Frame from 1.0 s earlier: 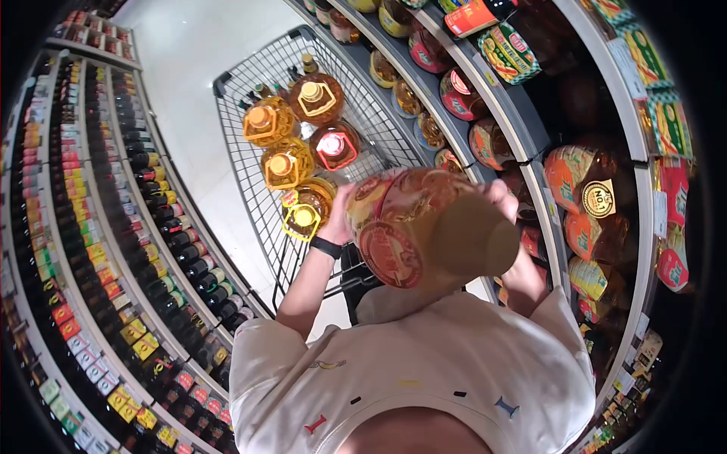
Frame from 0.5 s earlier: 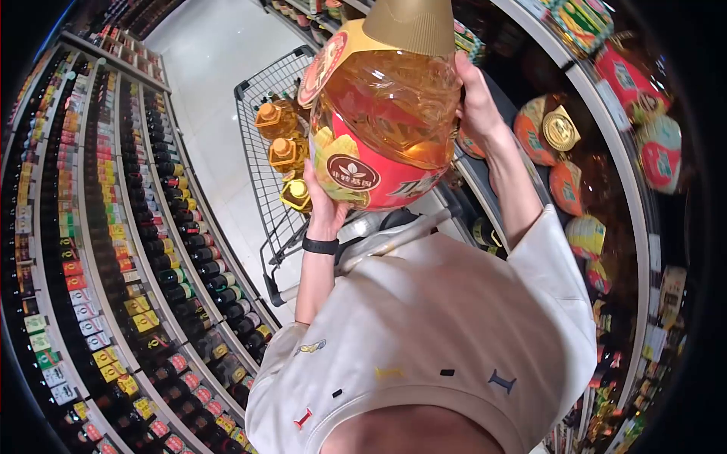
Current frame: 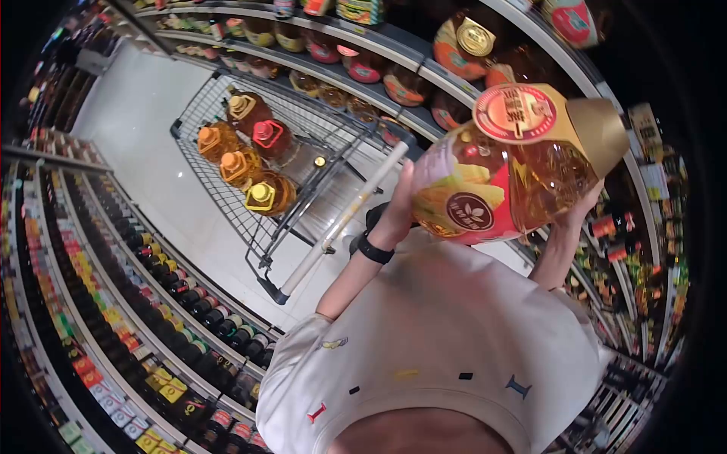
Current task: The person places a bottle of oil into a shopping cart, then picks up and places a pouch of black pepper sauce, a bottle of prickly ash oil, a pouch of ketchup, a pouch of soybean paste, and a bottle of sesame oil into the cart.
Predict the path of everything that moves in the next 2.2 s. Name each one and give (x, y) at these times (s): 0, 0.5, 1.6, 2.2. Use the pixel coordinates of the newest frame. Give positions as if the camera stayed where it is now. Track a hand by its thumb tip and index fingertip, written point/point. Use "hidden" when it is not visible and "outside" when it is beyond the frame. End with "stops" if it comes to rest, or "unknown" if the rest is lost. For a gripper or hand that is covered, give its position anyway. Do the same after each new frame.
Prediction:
large corn oil bottle with gold cap and red-yellow label: (508, 173) (522, 222) (423, 185) (418, 163)
left hand: (410, 159)/(450, 160) (472, 201)/(482, 211) (403, 181)/(418, 178) (401, 164)/(419, 164)
right hand: (602, 166)/(576, 141) (577, 219)/(562, 205) (438, 178)/(437, 183) (432, 165)/(430, 167)

